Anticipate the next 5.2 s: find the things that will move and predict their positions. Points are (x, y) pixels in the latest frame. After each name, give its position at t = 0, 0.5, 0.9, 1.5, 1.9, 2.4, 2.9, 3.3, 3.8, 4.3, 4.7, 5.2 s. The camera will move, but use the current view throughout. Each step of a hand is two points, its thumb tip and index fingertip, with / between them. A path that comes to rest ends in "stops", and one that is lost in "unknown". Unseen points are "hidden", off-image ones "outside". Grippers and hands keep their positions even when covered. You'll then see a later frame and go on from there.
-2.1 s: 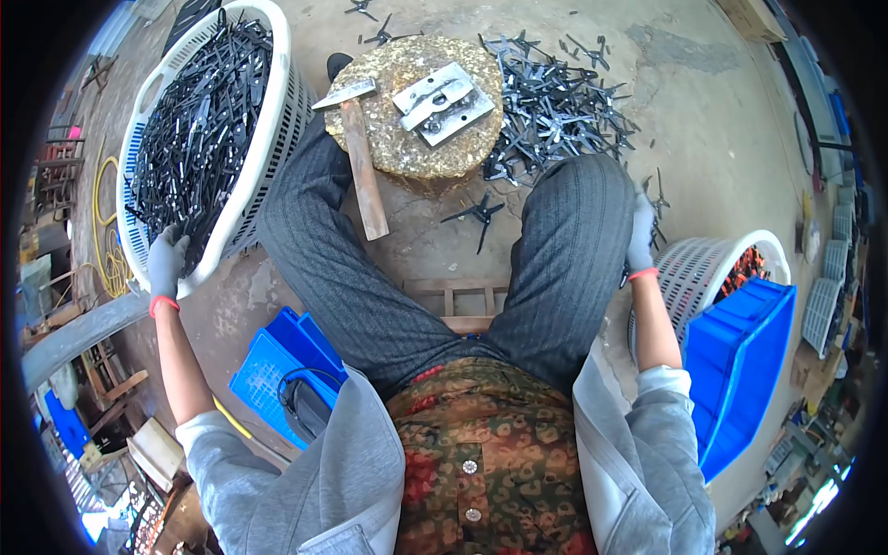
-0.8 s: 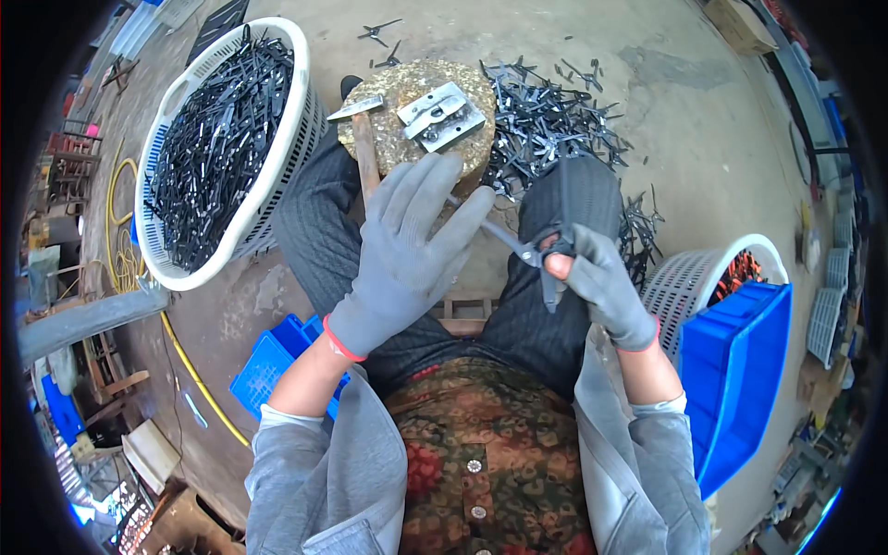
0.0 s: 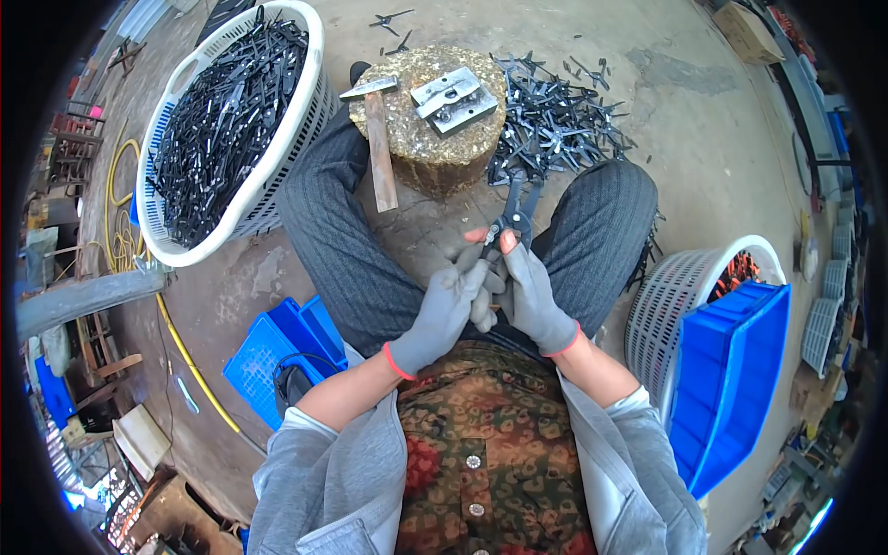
black wire stripper pliers: (512, 223) (480, 227) (473, 238) (450, 238) (439, 231) (298, 139) hidden hidden hidden hidden hidden hidden
black wire stripper pliers: hidden hidden hidden hidden hidden hidden hidden hidden (589, 157) (637, 158) (547, 195) (518, 209)
left hand: (482, 265)/(496, 289) (479, 256)/(477, 216) (466, 261)/(473, 244) (445, 251)/(454, 244) (410, 210)/(452, 207) (281, 134)/(304, 131) (248, 139)/(247, 132) (266, 173)/(273, 158) (352, 210)/(368, 201) (478, 177)/(496, 134) (488, 204)/(494, 176) (479, 243)/(503, 270)
right hand: (514, 236)/(473, 240) (506, 217)/(462, 242) (477, 249)/(467, 287) (443, 266)/(452, 292) (438, 255)/(447, 281) (467, 230)/(454, 219) (635, 209)/(606, 198) (612, 197)/(604, 197) (583, 157)/(588, 161) (668, 183)/(655, 183) (624, 189)/(591, 196) (535, 214)/(484, 207)

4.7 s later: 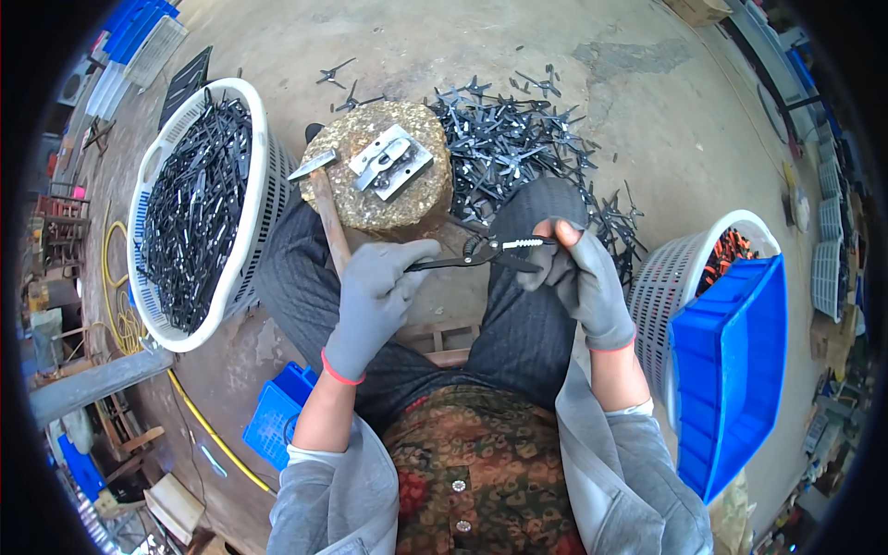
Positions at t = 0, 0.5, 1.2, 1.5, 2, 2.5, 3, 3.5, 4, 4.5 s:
black wire stripper pliers: (486, 250) (461, 269) (442, 279) (464, 262) (405, 235) (399, 179) (360, 240) (423, 228) (436, 213) (251, 262)
left hand: (429, 272)/(431, 243) (432, 307)/(463, 325) (440, 310)/(440, 276) (398, 285)/(400, 263) (431, 279)/(409, 253) (396, 226)/(375, 235) (417, 262)/(418, 315) (401, 304)/(392, 360) (445, 269)/(386, 225) (327, 211)/(289, 202)
right hand: (565, 224)/(533, 237) (471, 278)/(429, 273) (446, 283)/(436, 310) (452, 276)/(450, 297) (391, 262)/(390, 239) (472, 201)/(453, 199) (471, 197)/(429, 199) (456, 213)/(401, 219) (433, 224)/(416, 217) (458, 206)/(440, 202)

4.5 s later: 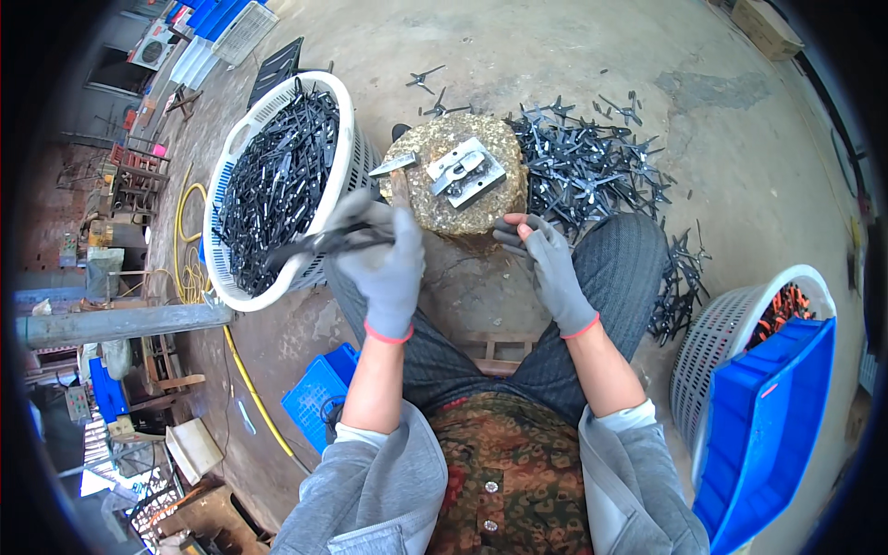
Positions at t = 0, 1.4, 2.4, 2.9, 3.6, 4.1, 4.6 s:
black wire stripper pliers: (322, 243) (433, 192) (499, 250) (461, 278) (469, 242) (484, 153) (435, 189)
left hand: (397, 210)/(364, 197) (444, 237)/(426, 237) (446, 286)/(458, 261) (445, 289)/(467, 283) (431, 279)/(453, 270) (456, 300)/(477, 298) (409, 283)/(439, 277)
right hand: (523, 223)/(508, 217) (522, 228)/(506, 225) (496, 269)/(482, 294) (459, 299)/(464, 324) (465, 265)/(472, 286) (487, 161)/(509, 164) (445, 220)/(459, 239)

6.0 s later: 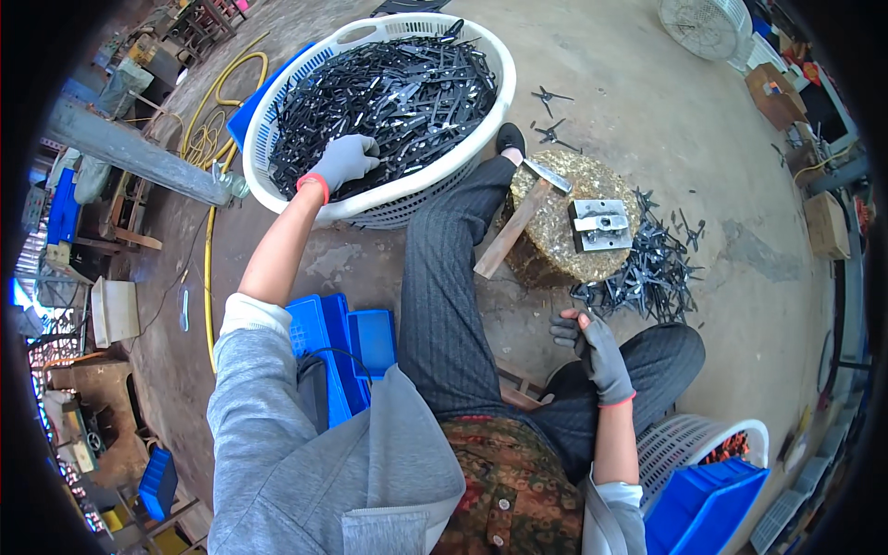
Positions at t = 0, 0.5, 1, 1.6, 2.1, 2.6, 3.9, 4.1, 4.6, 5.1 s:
black wire stripper pliers: hidden hidden (580, 296) (602, 311) (594, 324) (575, 336) (566, 308) (565, 308) (629, 242) (641, 232)
left hand: (373, 163)/(372, 157) (356, 133)/(349, 137) (536, 274)/(535, 276) (547, 329)/(544, 353) (555, 322)/(554, 302) (553, 346)/(554, 342) (559, 310)/(561, 314) (553, 313)/(558, 317) (550, 296)/(556, 303) (535, 308)/(542, 315)
right hand: (586, 315)/(566, 315) (598, 330)/(575, 328) (585, 314)/(559, 290) (609, 340)/(569, 309) (595, 338)/(559, 347) (580, 355)/(560, 383) (564, 331)/(552, 357) (564, 331)/(550, 357) (618, 254)/(607, 281) (632, 243)/(624, 272)

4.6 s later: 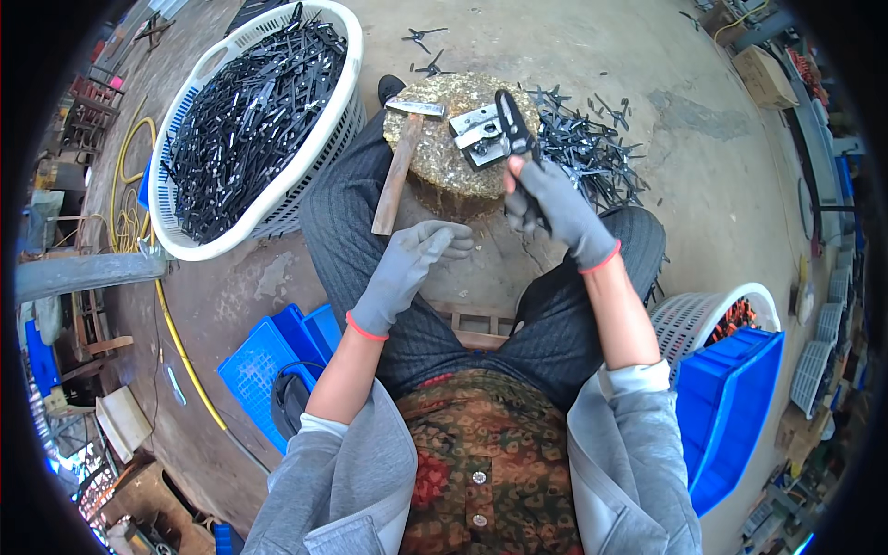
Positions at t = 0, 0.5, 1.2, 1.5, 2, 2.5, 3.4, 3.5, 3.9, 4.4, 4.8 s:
wooden-handled hammer: (398, 166) (398, 166) (398, 166) (400, 164) (381, 150) (429, 213) (395, 154) (389, 138) (403, 153) stops
black wire stripper pliers: (519, 139) (535, 123) (472, 223) (494, 208) (497, 200) (490, 200) (492, 201) (492, 201) (481, 219) (308, 142) hidden
left hand: (449, 228)/(467, 232) (444, 246)/(461, 249) (456, 244)/(472, 236) (412, 177)/(398, 145) (390, 160)/(385, 128) (441, 218)/(439, 209) (406, 171)/(387, 145) (401, 148)/(383, 120) (422, 188)/(415, 163) (308, 152)/(314, 133) (273, 158)/(271, 152)
right hand: (512, 156)/(512, 188) (529, 139)/(532, 172) (477, 246)/(476, 289) (492, 221)/(478, 253) (492, 212)/(473, 234) (482, 211)/(466, 232) (483, 211)/(469, 233) (484, 210)/(470, 233) (474, 240)/(464, 267) (454, 259)/(443, 259) (519, 226)/(484, 231)

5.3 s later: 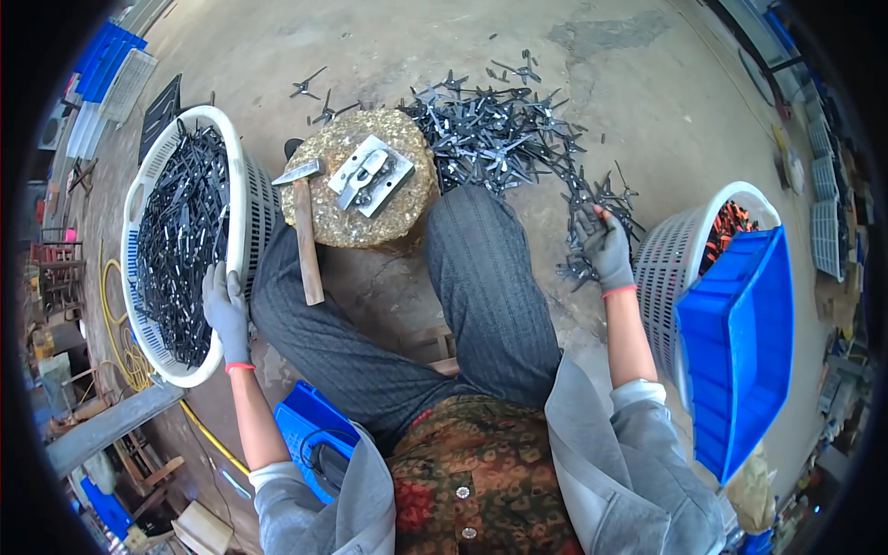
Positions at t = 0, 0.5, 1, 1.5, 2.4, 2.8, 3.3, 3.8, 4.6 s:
black wire stripper pliers: hidden hidden (522, 193) (549, 175) (402, 240) (345, 285) (372, 299) (372, 309) (368, 302)
left hand: (230, 274)/(219, 263) (240, 271)/(217, 261) (238, 261)/(219, 253) (438, 256)/(445, 218) (388, 271)/(420, 247) (335, 287)/(362, 251) (380, 297)/(378, 274) (378, 306)/(382, 294) (342, 285)/(383, 270)
right hand: (607, 211)/(597, 208) (523, 184)/(531, 182) (532, 205)/(527, 208) (560, 227)/(553, 213) (440, 320)/(427, 306) (417, 359)/(411, 343) (583, 239)/(577, 237) (564, 227)/(565, 227) (614, 213)/(607, 211)

